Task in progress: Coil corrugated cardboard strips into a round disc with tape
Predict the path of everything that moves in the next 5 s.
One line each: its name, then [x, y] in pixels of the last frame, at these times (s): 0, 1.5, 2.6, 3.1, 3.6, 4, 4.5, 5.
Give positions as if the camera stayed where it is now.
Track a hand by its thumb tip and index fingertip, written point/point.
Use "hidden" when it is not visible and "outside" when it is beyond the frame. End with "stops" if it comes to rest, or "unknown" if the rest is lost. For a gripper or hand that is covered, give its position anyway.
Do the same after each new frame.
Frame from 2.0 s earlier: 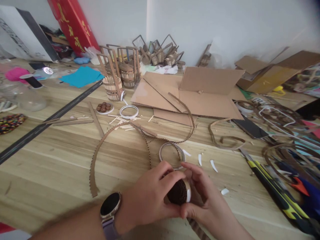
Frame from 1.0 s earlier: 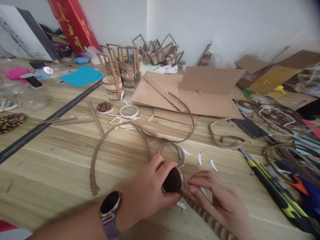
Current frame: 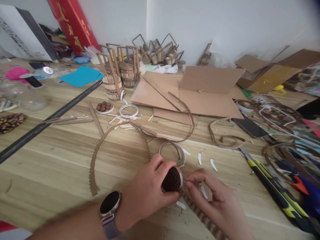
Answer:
left hand: [171, 189]/[176, 167] [171, 187]/[175, 169] [169, 186]/[170, 170] stops
right hand: [187, 182]/[186, 188] [183, 185]/[181, 190] [184, 182]/[183, 186] stops

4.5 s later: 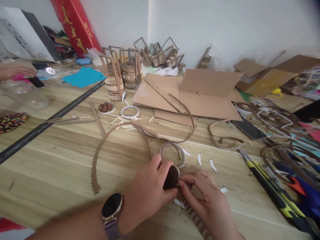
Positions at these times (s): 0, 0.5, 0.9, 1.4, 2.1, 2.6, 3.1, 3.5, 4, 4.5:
coiled corrugated cardboard disc: [171, 177] [171, 177] [171, 177] [172, 178] [171, 178] [171, 178] [169, 173] [167, 171] [172, 177] [177, 184]
white tape backing scrap: [178, 173] [178, 173] [179, 175] [180, 176] [181, 177] [200, 162] [190, 172] stops
left hand: [171, 184]/[172, 171] [171, 185]/[172, 170] [169, 185]/[171, 170] [171, 186]/[172, 171] [172, 187]/[173, 169] [169, 187]/[174, 167] [169, 184]/[173, 164] [167, 181]/[172, 164] [176, 189]/[178, 166] [177, 198]/[185, 172]
right hand: [181, 180]/[181, 187] [183, 180]/[180, 186] [184, 182]/[181, 185] [185, 184]/[183, 190] [183, 184]/[185, 185] [201, 167]/[201, 167] [198, 168]/[203, 177] [189, 188]/[190, 185] [194, 187]/[194, 189] [192, 186]/[191, 187]

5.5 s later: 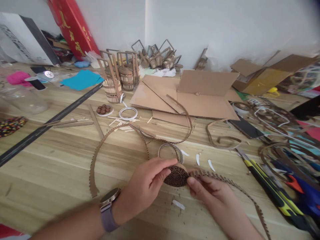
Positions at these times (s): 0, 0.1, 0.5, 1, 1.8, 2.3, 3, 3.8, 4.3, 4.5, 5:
coiled corrugated cardboard disc: [176, 176] [176, 177] [177, 183] [183, 174] [183, 180] [177, 177] [175, 181] [174, 181] [176, 180] [175, 181] [165, 166]
left hand: [168, 170]/[179, 163] [170, 171]/[181, 164] [172, 177]/[184, 171] [174, 173]/[176, 160] [176, 181]/[182, 174] [175, 192]/[180, 159] [169, 187]/[183, 175] [167, 185]/[181, 170] [171, 187]/[181, 165] [186, 204]/[178, 161] [168, 161]/[167, 149]
right hand: [186, 178]/[190, 194] [187, 177]/[194, 197] [186, 180]/[196, 199] [190, 175]/[197, 191] [189, 185]/[185, 187] [181, 177]/[194, 199] [180, 181]/[190, 199] [178, 181]/[188, 201] [181, 177]/[193, 198] [181, 178]/[193, 198] [191, 175]/[186, 183]

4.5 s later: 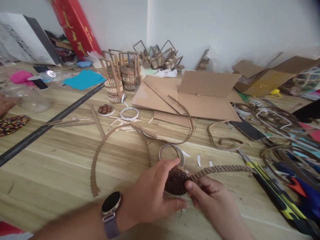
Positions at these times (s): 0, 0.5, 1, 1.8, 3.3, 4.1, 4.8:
coiled corrugated cardboard disc: [176, 181] [166, 166] [173, 177] [178, 181] [175, 181] stops
left hand: [188, 206]/[179, 162] [170, 162]/[168, 150] [174, 174]/[179, 159] [178, 192]/[185, 163] [167, 182]/[181, 169] [169, 183]/[179, 170] [169, 188]/[182, 173]
right hand: [183, 179]/[194, 199] [193, 176]/[187, 183] [189, 177]/[194, 200] [185, 179]/[193, 198] [178, 184]/[188, 201] [174, 188]/[182, 201] [175, 187]/[187, 202]

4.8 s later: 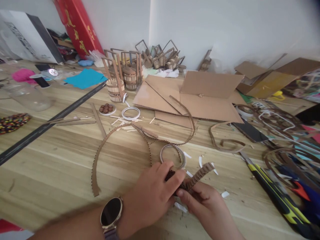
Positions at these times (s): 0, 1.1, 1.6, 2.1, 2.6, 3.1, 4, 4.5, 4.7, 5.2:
left hand: [170, 189]/[184, 174] [175, 193]/[185, 168] [175, 192]/[187, 174] [172, 187]/[190, 182] [170, 188]/[184, 174] [173, 188]/[185, 176] [176, 189]/[185, 182] [173, 184]/[184, 167] [173, 184]/[185, 175] [174, 187]/[184, 178]
right hand: [177, 188]/[188, 204] [178, 188]/[181, 201] [178, 187]/[183, 203] [177, 189]/[185, 208] [176, 189]/[183, 206] [176, 190]/[184, 207] [175, 189]/[187, 211] [175, 189]/[180, 201] [175, 188]/[177, 195] [174, 189]/[174, 193]

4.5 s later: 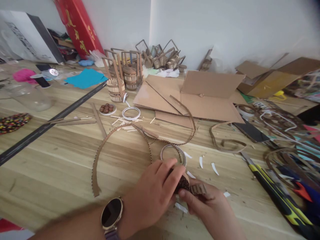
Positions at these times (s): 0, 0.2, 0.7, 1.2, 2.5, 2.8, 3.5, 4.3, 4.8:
coiled corrugated cardboard disc: [180, 182] [178, 182] [178, 183] [176, 181] [177, 189] [176, 186] [178, 201] [177, 196] [177, 192]
thin roll of double-sided tape: [174, 157] [174, 157] [174, 157] [174, 157] hidden hidden [183, 166] [177, 158] [173, 155]
left hand: [174, 185]/[185, 168] [174, 184]/[186, 175] [175, 187]/[184, 178] [174, 185]/[184, 165] [184, 210]/[187, 175] [184, 203]/[185, 172] [190, 238]/[194, 193] [185, 220]/[188, 181] [184, 214]/[185, 178]
right hand: [175, 189]/[181, 201] [176, 188]/[178, 195] [174, 189]/[175, 194] [175, 187]/[176, 188] [188, 194]/[192, 201] [190, 181]/[190, 186] [194, 176]/[186, 165] [195, 174]/[195, 176] [197, 166]/[192, 165]

